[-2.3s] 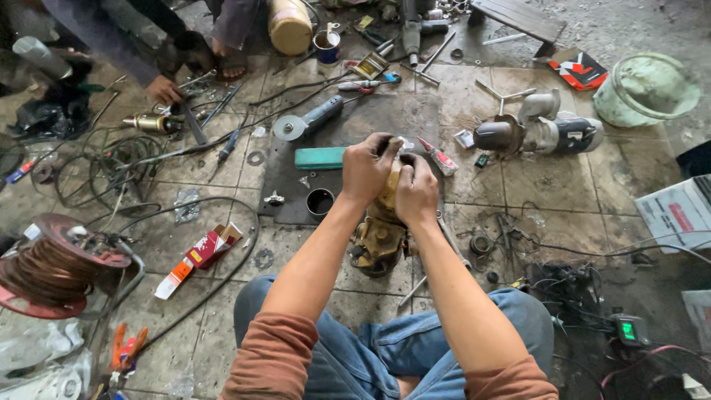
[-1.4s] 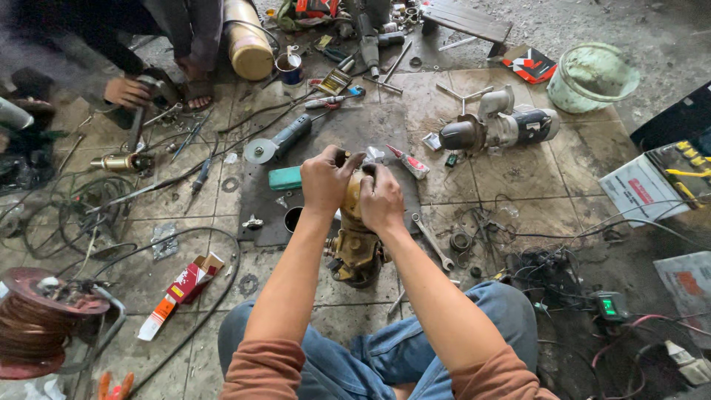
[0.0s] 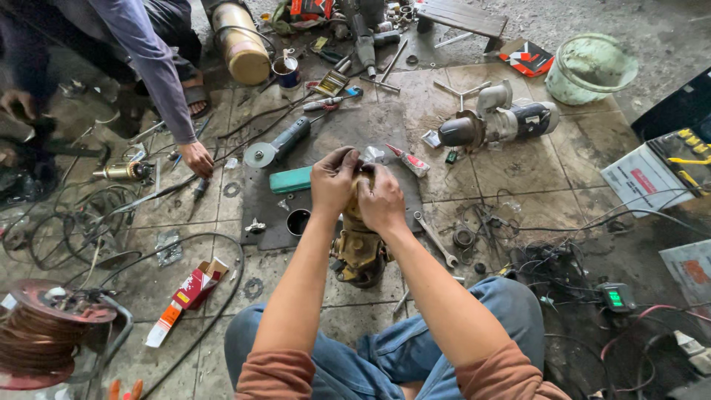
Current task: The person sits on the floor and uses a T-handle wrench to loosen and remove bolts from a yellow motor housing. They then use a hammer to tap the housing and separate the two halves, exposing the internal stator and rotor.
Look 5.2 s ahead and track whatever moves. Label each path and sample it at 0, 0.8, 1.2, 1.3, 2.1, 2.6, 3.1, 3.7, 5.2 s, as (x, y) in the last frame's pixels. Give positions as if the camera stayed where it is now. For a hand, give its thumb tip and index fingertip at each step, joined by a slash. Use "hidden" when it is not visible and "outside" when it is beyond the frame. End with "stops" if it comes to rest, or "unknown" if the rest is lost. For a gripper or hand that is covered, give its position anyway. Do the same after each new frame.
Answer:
yellow motor housing: (360, 239) (363, 248) (361, 244) (360, 245) (355, 247) (356, 247) (353, 251) (352, 255) (354, 247)
round yellow end cap: (358, 187) (365, 188) (368, 201) (367, 199) (361, 196) (359, 191) (358, 191) (357, 193) (354, 196)
left hand: (355, 152)/(356, 150) (361, 170)/(354, 164) (367, 175)/(351, 167) (369, 177)/(350, 169) (367, 179)/(344, 170) (379, 194)/(343, 170) (377, 199)/(341, 171) (376, 199)/(344, 169) (343, 195)/(335, 182)
right hand: (364, 178)/(368, 168) (371, 179)/(370, 168) (335, 161)/(366, 161) (330, 165)/(367, 165) (339, 167)/(349, 156) (352, 168)/(361, 168) (343, 171)/(359, 171) (336, 162)/(354, 160) (338, 151)/(332, 148)

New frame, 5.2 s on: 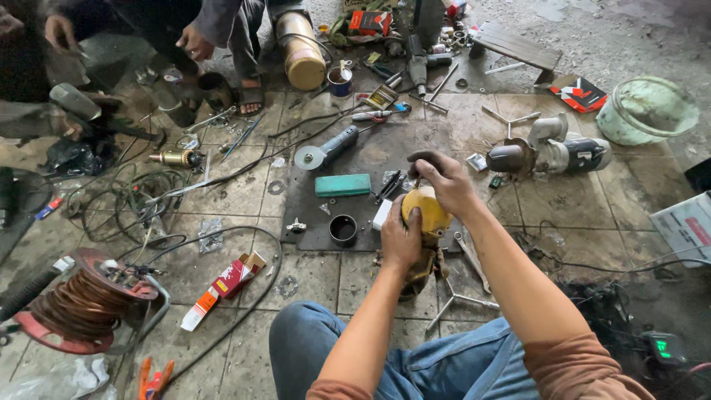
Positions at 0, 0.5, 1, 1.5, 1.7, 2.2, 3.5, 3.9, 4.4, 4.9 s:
yellow motor housing: (420, 258) (424, 265) (445, 273) (436, 269) (432, 267) (431, 265) (419, 261) stops
round yellow end cap: (425, 209) (430, 215) (438, 223) (433, 218) (432, 216) (432, 214) (429, 210) stops
claw hammer: hidden hidden hidden hidden hidden hidden hidden (595, 213) (450, 144) (453, 176)
left hand: (417, 207)/(406, 194) (427, 217)/(410, 201) (435, 224)/(425, 209) (429, 218)/(418, 204) (429, 218)/(416, 203) (428, 217)/(415, 202) (433, 216)/(411, 193) (435, 218)/(413, 189) stops
right hand: (419, 165)/(411, 161) (523, 219)/(524, 209) (556, 371)/(571, 349) (560, 383)/(578, 373) (523, 356)/(535, 347) (519, 350)/(530, 346) (548, 344)/(563, 357) (595, 212)/(587, 205) (460, 156)/(453, 127) (454, 182)/(446, 158)

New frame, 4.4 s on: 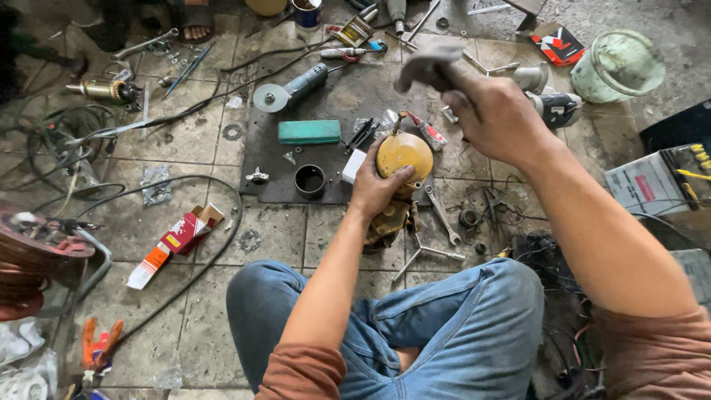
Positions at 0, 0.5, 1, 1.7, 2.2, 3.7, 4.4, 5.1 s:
claw hammer: (450, 78) (446, 119) (430, 254) (428, 258) (428, 258) (462, 222) (464, 268) (470, 282)
left hand: (412, 170)/(390, 137) (411, 168)/(390, 134) (405, 166)/(379, 129) (401, 127)/(388, 113) (414, 106)/(400, 117) (380, 142)/(391, 132) stops
right hand: (449, 98)/(444, 64) (439, 129)/(431, 101) (411, 218)/(415, 226) (423, 119)/(411, 116) (432, 134)/(417, 124) (482, 239)/(494, 234) (484, 266)/(497, 258) (489, 271)/(504, 268)

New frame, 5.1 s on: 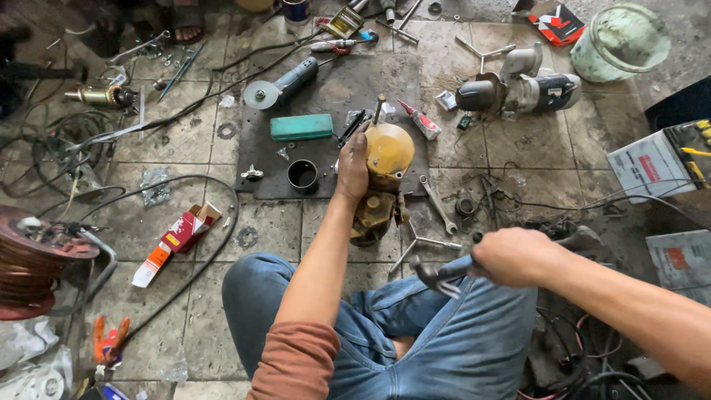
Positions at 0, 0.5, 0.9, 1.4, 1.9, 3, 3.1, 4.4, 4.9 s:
round yellow end cap: (388, 148) (388, 148) (389, 148) (388, 149) (389, 147) (390, 150) (387, 146) (393, 149) (402, 141)
claw hammer: (453, 271) (443, 206) (439, 225) (471, 296) (441, 183) (442, 252) (453, 174) (450, 238) (453, 241)
right hand: (473, 260)/(488, 256) (467, 237)/(483, 233) (471, 245)/(479, 241) (481, 278)/(492, 271) (477, 214)/(474, 197) (481, 254)/(487, 252) (481, 228)/(474, 213) (485, 252)/(480, 240) (491, 247)/(482, 231)

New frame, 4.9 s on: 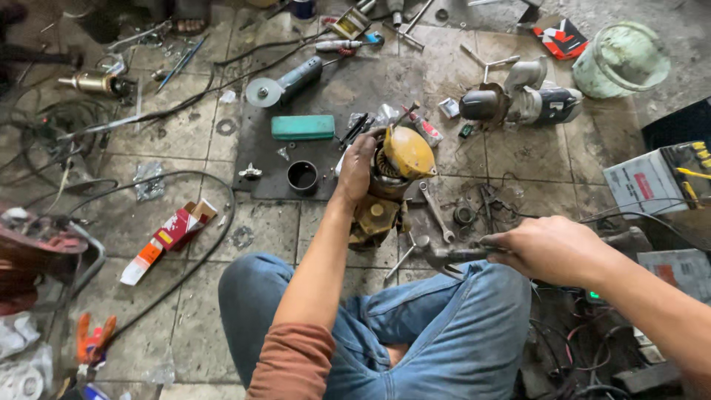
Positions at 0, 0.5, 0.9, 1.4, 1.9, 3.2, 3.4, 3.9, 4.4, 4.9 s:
round yellow end cap: (410, 151) (410, 152) (411, 152) (460, 112) (485, 191) (387, 239) (396, 263) (396, 284) (414, 307) (433, 319)
long through bolt: (404, 116) (404, 116) (404, 116) (431, 99) (503, 164) (413, 241) (417, 258) (426, 280) (456, 298) (450, 275)
claw hammer: (458, 254) (500, 231) (480, 242) stops
left hand: (374, 139)/(386, 129) (378, 151)/(387, 130) (377, 155)/(388, 132) (366, 140)/(367, 121) (381, 142)/(384, 133) (404, 259)/(396, 208) (413, 287)/(408, 229) (410, 308)/(410, 248) (425, 326)/(424, 281) (442, 343)/(448, 294)
right hand: (497, 263)/(488, 246) (500, 244)/(506, 242) (476, 193)/(478, 182) (463, 127)/(461, 98) (532, 184)/(480, 160) (444, 251)/(444, 211) (433, 256)/(432, 253) (438, 262)/(437, 290) (487, 309)/(454, 278) (473, 310)/(443, 294)

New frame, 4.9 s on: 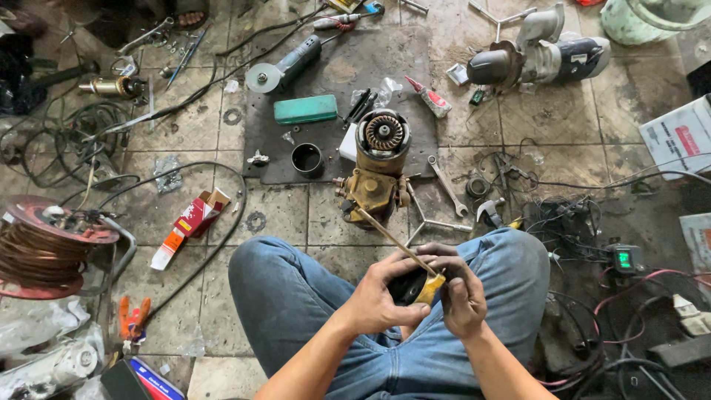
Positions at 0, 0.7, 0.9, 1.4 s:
yellow motor housing: (378, 169) (378, 169) (378, 169) (355, 168)
round yellow end cap: (418, 289) (389, 259) (310, 202) (319, 181)
long through bolt: (394, 240) (346, 205) (267, 151) (317, 137)
left hand: (426, 313)/(434, 264) (395, 283)/(401, 227) (319, 223)/(314, 175) (327, 185)/(313, 171)
right hand: (460, 280)/(431, 265) (459, 206)/(412, 187) (398, 144)/(399, 129) (343, 116)/(346, 109)

